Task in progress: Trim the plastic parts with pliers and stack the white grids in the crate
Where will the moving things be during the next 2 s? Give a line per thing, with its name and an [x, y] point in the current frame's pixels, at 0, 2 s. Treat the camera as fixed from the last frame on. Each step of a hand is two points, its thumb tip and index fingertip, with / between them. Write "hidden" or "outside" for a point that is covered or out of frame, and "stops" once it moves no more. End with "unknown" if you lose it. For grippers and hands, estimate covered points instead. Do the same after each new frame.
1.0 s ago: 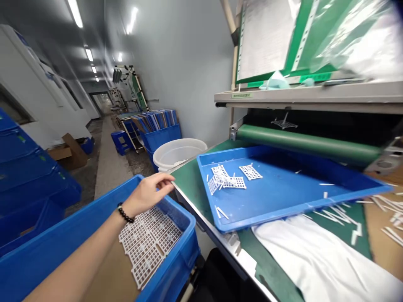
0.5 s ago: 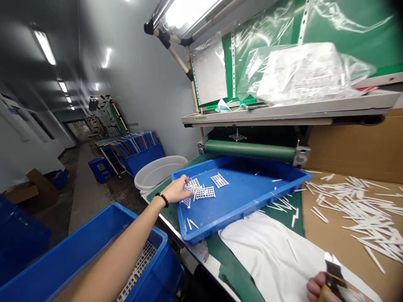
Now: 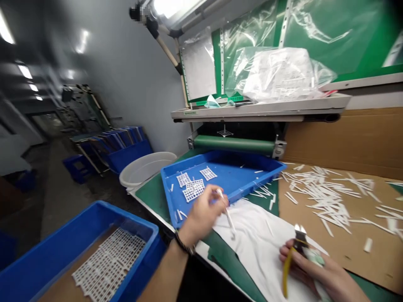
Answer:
yellow-handled cutting pliers: [298, 248] [274, 265]
white plastic grid: [227, 213] [250, 238]
left hand: [222, 198]/[219, 191] [267, 258]/[239, 211]
right hand: [296, 249]/[290, 245] [274, 277]/[265, 267]

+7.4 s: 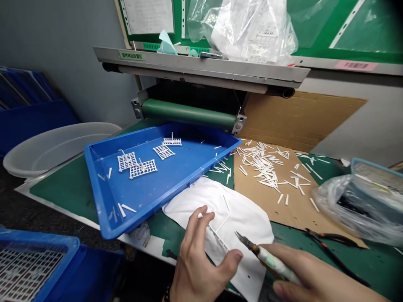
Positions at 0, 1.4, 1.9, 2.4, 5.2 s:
yellow-handled cutting pliers: [261, 254] [238, 245] [234, 245] [235, 246] hidden
white plastic grid: [217, 237] [218, 237] [217, 238] [216, 238] outside
left hand: [232, 251]/[213, 216] [232, 249]/[210, 209] [234, 250]/[209, 209] [228, 251]/[209, 208] outside
right hand: [278, 285]/[253, 251] [251, 263]/[234, 246] [239, 261]/[230, 252] [232, 256]/[232, 254] unknown

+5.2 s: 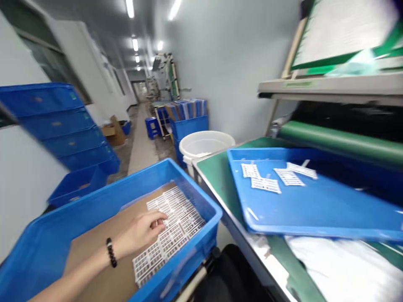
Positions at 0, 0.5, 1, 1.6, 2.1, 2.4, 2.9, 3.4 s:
white plastic grid: [266, 185] [266, 185] [317, 197] outside outside outside outside outside
left hand: [166, 225]/[170, 222] [260, 188]/[262, 184] [323, 196]/[328, 198] outside outside/[384, 270] outside/[382, 267] outside/[379, 270] outside

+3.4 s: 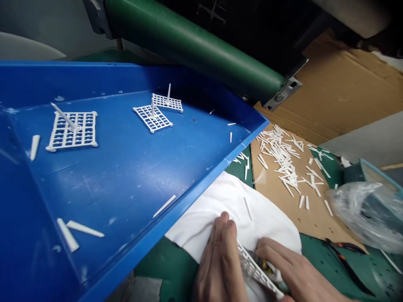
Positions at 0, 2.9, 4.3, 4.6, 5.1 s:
yellow-handled cutting pliers: hidden [310, 254] [270, 268] [265, 265] [268, 268]
white plastic grid: [73, 130] [83, 140] [245, 265] [246, 261] [251, 265]
left hand: [269, 277]/[250, 226] outside/[38, 129] [267, 296]/[238, 222] [266, 291]/[228, 221] [264, 285]/[226, 222]

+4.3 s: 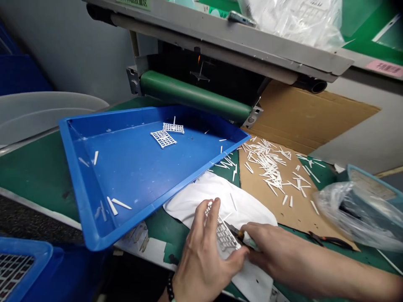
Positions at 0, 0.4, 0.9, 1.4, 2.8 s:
yellow-handled cutting pliers: [242, 236] [241, 235] [243, 238] [243, 240] [294, 246]
white plastic grid: [225, 234] [223, 228] [225, 229] [224, 229] [212, 221]
left hand: [236, 249]/[215, 199] [237, 247]/[208, 197] [236, 245]/[207, 198] [226, 250]/[206, 195] [228, 251]/[224, 240]
right hand: [249, 249]/[249, 253] [254, 255]/[245, 252] [249, 258]/[236, 249] [240, 251]/[233, 243] [294, 262]/[277, 249]

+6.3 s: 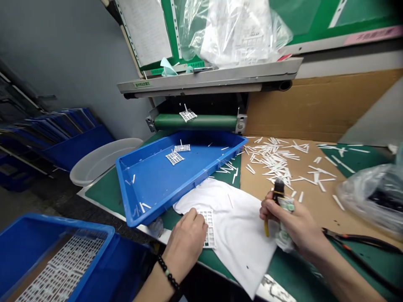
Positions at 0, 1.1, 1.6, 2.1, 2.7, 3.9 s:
yellow-handled cutting pliers: [277, 203] hidden hidden [254, 199] [286, 215] [235, 232]
white plastic grid: [207, 229] outside outside hidden hidden hidden
white plastic grid: [182, 148] [182, 148] [182, 148] [182, 148] [167, 146] [228, 231]
left hand: [202, 225]/[204, 231] outside outside [162, 172]/[160, 163] [172, 150]/[166, 145] [232, 248]/[211, 201]

